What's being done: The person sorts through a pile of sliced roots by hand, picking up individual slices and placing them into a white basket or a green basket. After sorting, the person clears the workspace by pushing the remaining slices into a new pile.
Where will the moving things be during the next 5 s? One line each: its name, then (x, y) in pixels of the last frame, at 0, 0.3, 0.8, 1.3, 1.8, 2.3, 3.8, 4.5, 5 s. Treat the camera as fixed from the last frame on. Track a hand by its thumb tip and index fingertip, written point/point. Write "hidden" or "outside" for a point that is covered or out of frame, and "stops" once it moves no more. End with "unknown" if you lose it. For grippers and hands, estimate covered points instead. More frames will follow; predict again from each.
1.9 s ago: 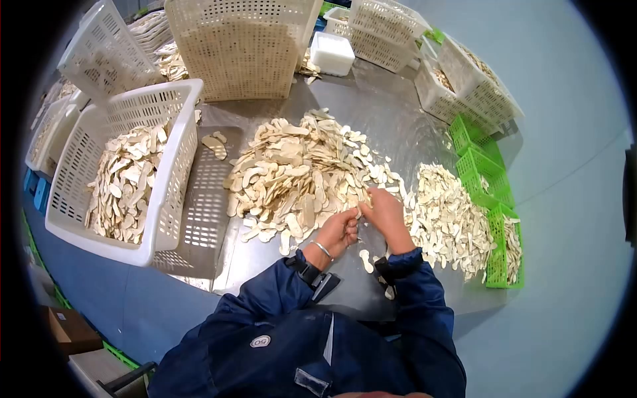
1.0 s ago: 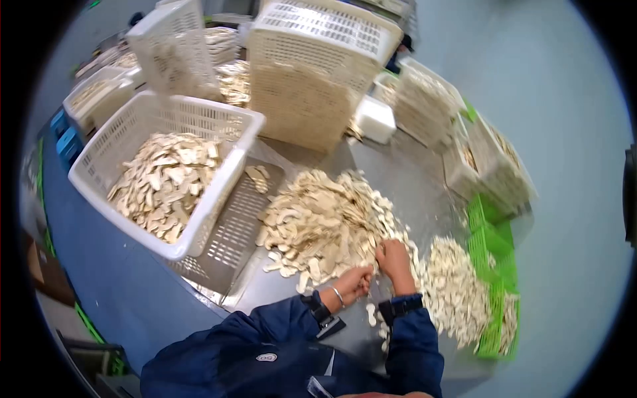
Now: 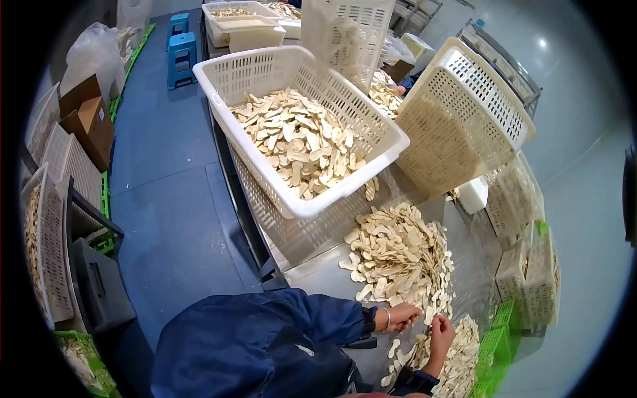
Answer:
left hand: (421, 311)/(413, 318) (417, 302)/(415, 308) (419, 307)/(415, 311) (417, 312)/(415, 315) (417, 315)/(416, 317) (419, 315)/(418, 317) (422, 306)/(424, 305) (421, 307)/(423, 305) (420, 299)/(421, 300)
right hand: (436, 319)/(434, 318) (435, 313)/(433, 311) (437, 301)/(439, 301) (440, 311)/(441, 312) (443, 300)/(452, 296) (446, 315)/(448, 312) (440, 308)/(442, 309) (441, 304)/(444, 299) (438, 313)/(439, 313)

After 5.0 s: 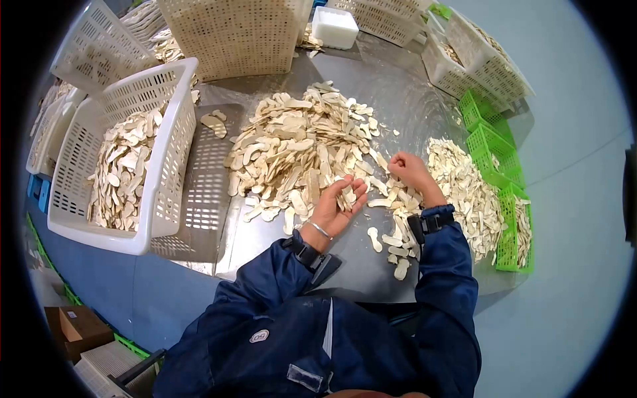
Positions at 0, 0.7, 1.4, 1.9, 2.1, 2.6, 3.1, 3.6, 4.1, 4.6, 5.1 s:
oblong white root slice: (379, 159) (379, 155) (377, 166) (371, 168) (353, 186) hidden hidden hidden hidden hidden hidden
broad cream root slice: hidden hidden hidden hidden hidden hidden hidden hidden (354, 162) (356, 176) hidden
right hand: (389, 168)/(392, 167) (382, 167)/(385, 169) (382, 169)/(381, 177) (379, 169)/(376, 176) (367, 160)/(367, 163) (369, 159)/(373, 157) (376, 163)/(375, 166) (374, 167)/(374, 170) (365, 166)/(356, 154) (373, 167)/(371, 167) (380, 172)/(381, 172)

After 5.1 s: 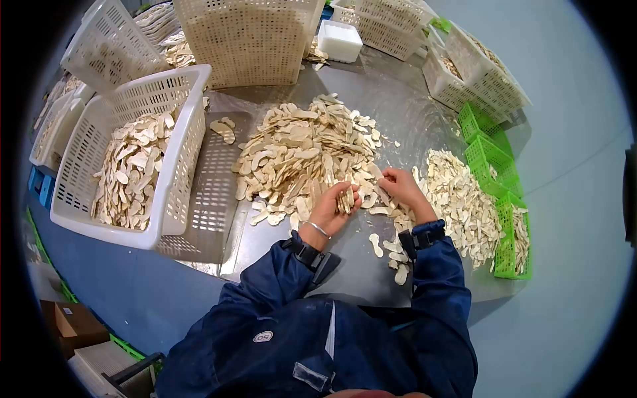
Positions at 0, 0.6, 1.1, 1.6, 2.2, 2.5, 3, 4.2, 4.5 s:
oblong white root slice: (376, 173) (379, 181) (351, 195) hidden hidden hidden hidden hidden hidden
left hand: (347, 182)/(353, 187) (347, 185)/(355, 189) (349, 182)/(357, 185) (342, 180)/(346, 183) stops
right hand: (381, 181)/(383, 181) (384, 178)/(375, 169) (383, 172)/(375, 160) (380, 180)/(381, 179) (375, 188)/(371, 178) (386, 193)/(386, 192) (384, 199)/(385, 193) (386, 209)/(396, 194) (390, 202)/(392, 193)

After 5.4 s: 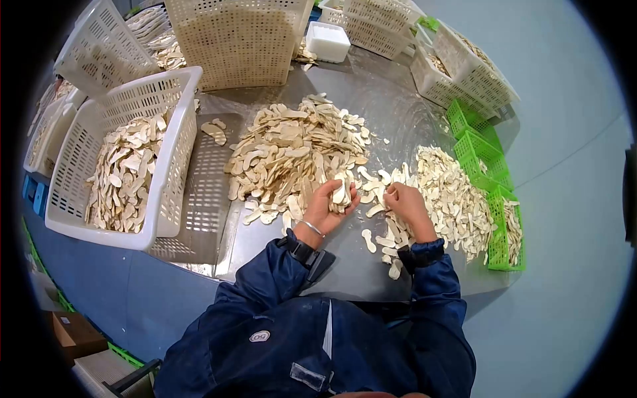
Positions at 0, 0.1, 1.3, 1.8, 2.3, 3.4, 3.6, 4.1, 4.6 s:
handful of pale root slices: (340, 197) (343, 195) (340, 193) (341, 194) (340, 194) (256, 117) (152, 93) hidden hidden
loose cluster of root slices: (392, 252) (392, 252) (392, 252) (392, 252) (392, 252) (392, 252) (396, 251) (416, 234) (433, 201)
left hand: (338, 181)/(348, 182) (339, 182)/(350, 182) (335, 179)/(346, 180) (337, 179)/(346, 182) (337, 179)/(346, 183) (238, 99)/(264, 94) (139, 109)/(181, 76) (317, 175)/(324, 175) (314, 169)/(316, 163)
right hand: (389, 197)/(391, 197) (384, 202)/(390, 202) (372, 201)/(369, 194) (373, 200)/(376, 194) (380, 184)/(381, 186) (416, 265)/(413, 259) (403, 280)/(396, 274) (389, 252)/(385, 237) (388, 198)/(389, 184)

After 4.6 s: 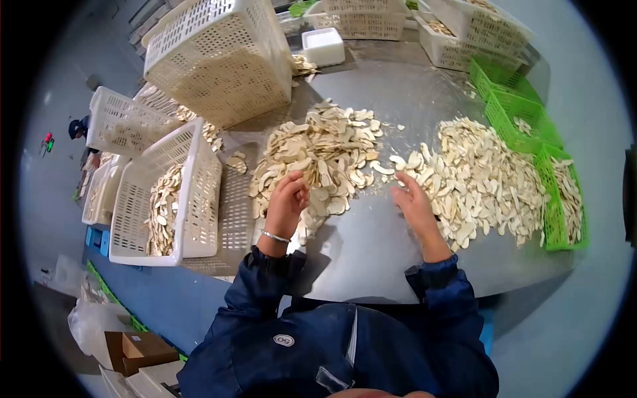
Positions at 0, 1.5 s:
left hand: (298, 180)/(303, 173) (324, 231)/(319, 217)
right hand: (394, 191)/(397, 175) (374, 213)/(373, 207)

